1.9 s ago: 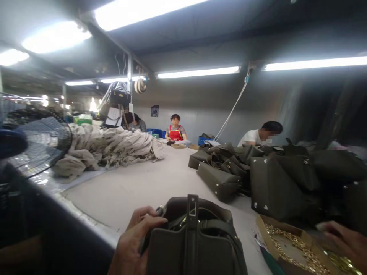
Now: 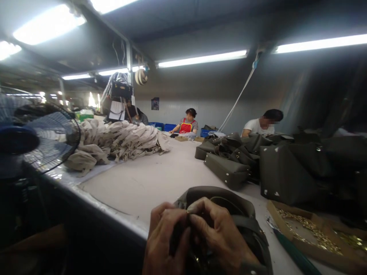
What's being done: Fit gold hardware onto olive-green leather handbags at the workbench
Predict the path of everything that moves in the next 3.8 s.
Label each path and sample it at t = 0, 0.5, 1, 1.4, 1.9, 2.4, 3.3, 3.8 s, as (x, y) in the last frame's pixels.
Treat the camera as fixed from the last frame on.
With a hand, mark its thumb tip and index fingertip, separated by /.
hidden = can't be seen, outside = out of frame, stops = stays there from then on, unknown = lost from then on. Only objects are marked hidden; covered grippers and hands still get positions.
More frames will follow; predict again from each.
olive-green leather handbag: (224, 233) (221, 254) (223, 248) (215, 243) (209, 242) (211, 243) (214, 258) (213, 236)
left hand: (182, 227)/(185, 217) (175, 234)/(180, 214) (179, 217)/(184, 203) (175, 204)/(180, 200) (173, 203)/(179, 201) (177, 203)/(181, 199) (180, 208)/(183, 202) (177, 217)/(173, 201)
right hand: (187, 214)/(190, 219) (190, 226)/(192, 229) (194, 215)/(194, 220) (190, 216)/(189, 222) (182, 216)/(181, 222) (185, 213)/(183, 217) (182, 214)/(189, 216) (194, 208)/(199, 213)

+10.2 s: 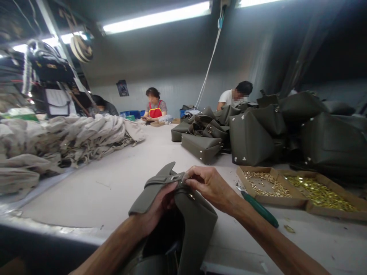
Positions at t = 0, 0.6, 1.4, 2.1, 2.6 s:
right hand: (188, 183)/(185, 185) (183, 179)/(183, 184) (176, 178)/(184, 183) (178, 181)/(184, 184) (177, 178)/(183, 182)

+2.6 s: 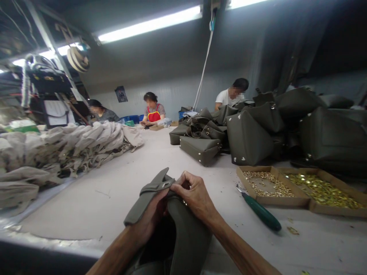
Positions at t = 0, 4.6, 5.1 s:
olive-green leather handbag: (171, 229) (200, 144) (188, 180)
left hand: (175, 185)/(174, 190) (147, 175)/(154, 187) unknown
right hand: (173, 183)/(180, 188) (221, 121)/(228, 127) (209, 143)/(214, 145)

